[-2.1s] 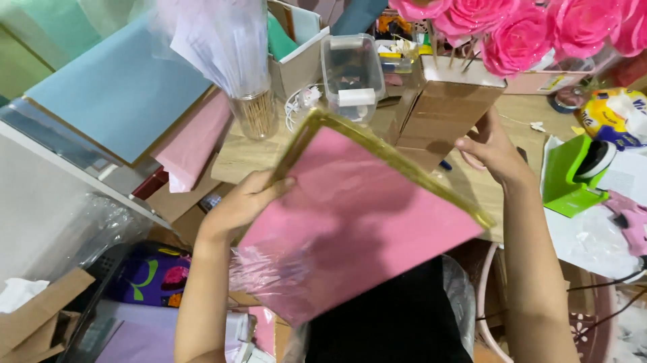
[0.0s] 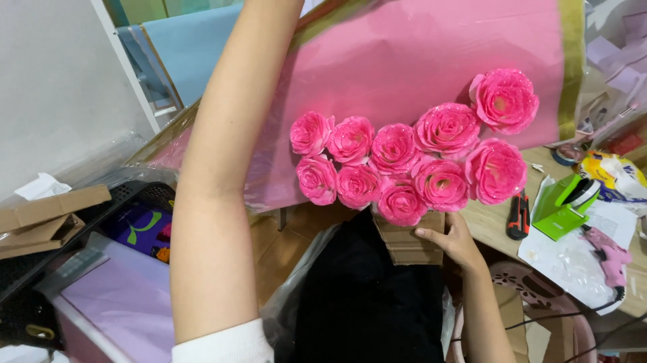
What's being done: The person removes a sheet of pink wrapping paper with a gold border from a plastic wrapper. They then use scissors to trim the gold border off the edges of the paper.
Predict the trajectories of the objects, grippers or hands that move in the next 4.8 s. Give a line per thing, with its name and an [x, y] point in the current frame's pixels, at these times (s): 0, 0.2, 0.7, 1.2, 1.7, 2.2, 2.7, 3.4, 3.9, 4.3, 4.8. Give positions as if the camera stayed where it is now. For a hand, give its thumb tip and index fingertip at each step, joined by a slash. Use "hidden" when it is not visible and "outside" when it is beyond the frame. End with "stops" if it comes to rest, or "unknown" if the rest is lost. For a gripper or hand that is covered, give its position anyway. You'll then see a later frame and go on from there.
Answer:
pack of pink gold-bordered wrapping paper in clear plastic: hidden hidden hidden [420, 79] [416, 92] [418, 111] [418, 134] [437, 131] [477, 129] [500, 135] [513, 139]
cardboard box holding pink roses: [412, 227] [413, 226] [527, 194] [618, 121] [554, 102] [549, 102] [554, 107] stops
right hand: [417, 234]/[426, 197] [417, 230]/[427, 193] [546, 207]/[555, 176] outside [567, 93]/[590, 90] [557, 99]/[586, 89] [571, 117]/[611, 113] [458, 185]/[459, 175] [535, 174]/[539, 170] [643, 125]/[642, 129] outside

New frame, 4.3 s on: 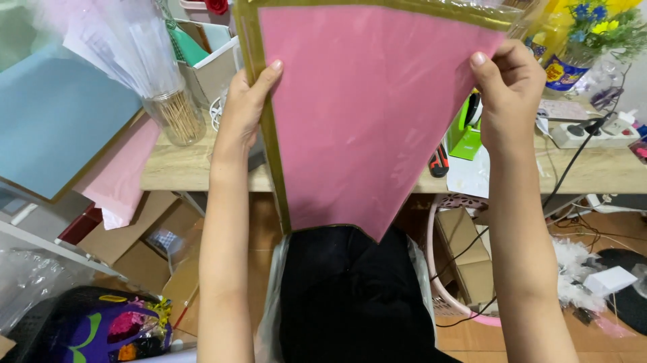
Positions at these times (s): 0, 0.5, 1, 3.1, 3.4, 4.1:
pack of pink gold-bordered wrapping paper in clear plastic: [364, 111] [373, 116] [368, 140] [274, 156] [307, 152] [370, 126]
left hand: [282, 65]/[274, 75] [274, 37]/[259, 55] [428, 137]/[413, 78] [217, 3]/outside unknown
right hand: [476, 56]/[478, 56] [502, 51]/[505, 51] [444, 74]/[460, 75] [358, 73]/[334, 47] [420, 76]/[455, 58] [539, 20]/[535, 2]

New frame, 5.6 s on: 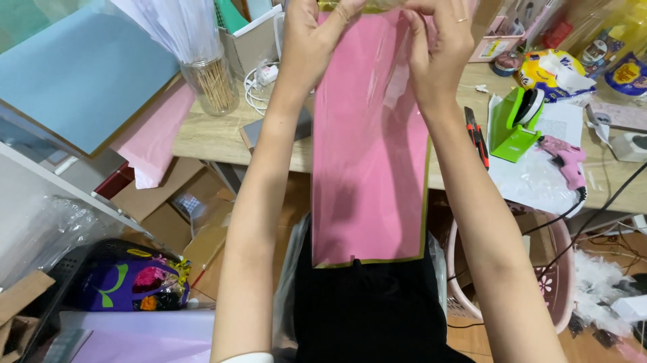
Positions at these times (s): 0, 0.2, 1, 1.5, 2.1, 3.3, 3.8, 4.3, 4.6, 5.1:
pack of pink gold-bordered wrapping paper in clear plastic: [370, 136] [375, 134] [379, 117] [371, 120] [372, 113] [245, 152] [328, 186] [329, 193] [333, 193] [331, 198]
left hand: outside outside outside outside outside [161, 84]/[197, 72] [304, 141]/[322, 132] [321, 157]/[336, 150] [328, 163]/[340, 156] [323, 167]/[338, 165]
right hand: [412, 5]/[405, 13] outside/[428, 4] outside [468, 18]/[474, 4] outside [367, 59]/[347, 76] [385, 135]/[371, 134] [349, 185]/[347, 179] [347, 196]/[345, 194] [353, 199]/[347, 203]

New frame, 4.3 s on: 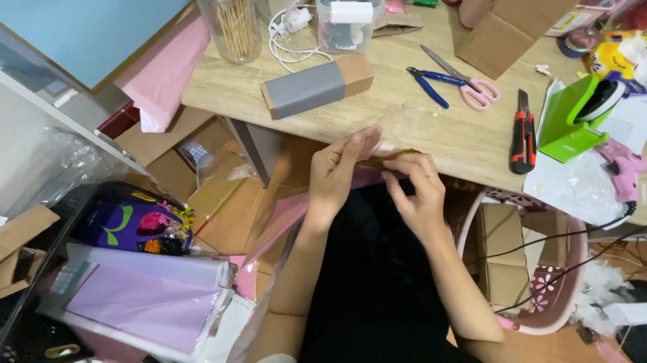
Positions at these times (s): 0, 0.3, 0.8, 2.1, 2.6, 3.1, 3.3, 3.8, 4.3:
pack of pink gold-bordered wrapping paper in clear plastic: [362, 176] [366, 177] [361, 181] [355, 185] [358, 188] [363, 191] [360, 186] [355, 178] [357, 175]
left hand: [362, 135]/[378, 128] [368, 143]/[382, 137] [362, 148]/[378, 147] [343, 187]/[336, 189] [343, 196]/[343, 189] [346, 200]/[349, 191] [341, 193]/[343, 182] [344, 189]/[348, 166] [339, 181]/[345, 171]
right hand: [384, 169]/[384, 162] [379, 180]/[378, 179] [383, 184]/[376, 187] [384, 198]/[374, 184] [387, 193]/[378, 181] [384, 188]/[374, 180] [375, 191]/[372, 177] [371, 173]/[375, 172] [380, 161]/[376, 162]

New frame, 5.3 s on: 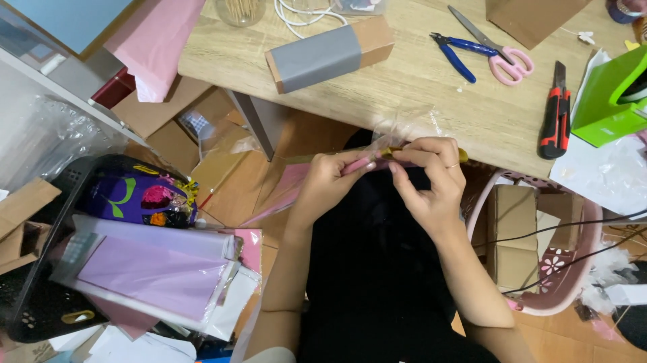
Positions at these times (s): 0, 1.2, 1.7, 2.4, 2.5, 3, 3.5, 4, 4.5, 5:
left hand: [378, 167]/[381, 154] [365, 170]/[372, 159] [364, 176]/[371, 166] [364, 175]/[370, 162] [366, 173]/[371, 156] [347, 165]/[352, 150] [352, 167]/[356, 152] [363, 168]/[366, 149] [377, 168]/[380, 148] [380, 177]/[383, 145]
right hand: [392, 160]/[397, 152] [392, 162]/[390, 165] [401, 181]/[396, 178] [393, 172]/[389, 167] [391, 163]/[387, 159] [386, 147]/[380, 148] [386, 148]/[376, 147] [374, 154]/[372, 154] [388, 156]/[378, 158] [405, 164]/[391, 163]

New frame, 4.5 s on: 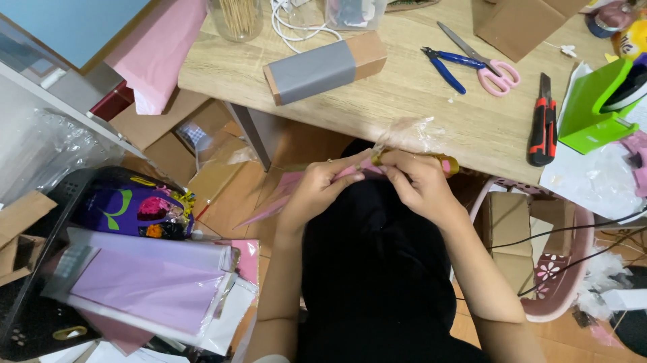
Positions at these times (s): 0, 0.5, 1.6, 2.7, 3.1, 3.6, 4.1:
left hand: [374, 175]/[376, 157] [376, 184]/[379, 153] [371, 179]/[369, 150] [362, 158]/[369, 142] [358, 156]/[376, 141] [347, 152]/[359, 131] [349, 153]/[344, 147]
right hand: [384, 164]/[374, 166] [400, 172]/[387, 170] [389, 173]/[379, 168] [393, 158]/[385, 175] [385, 152]/[368, 158] [382, 146]/[374, 137] [391, 144]/[392, 121]

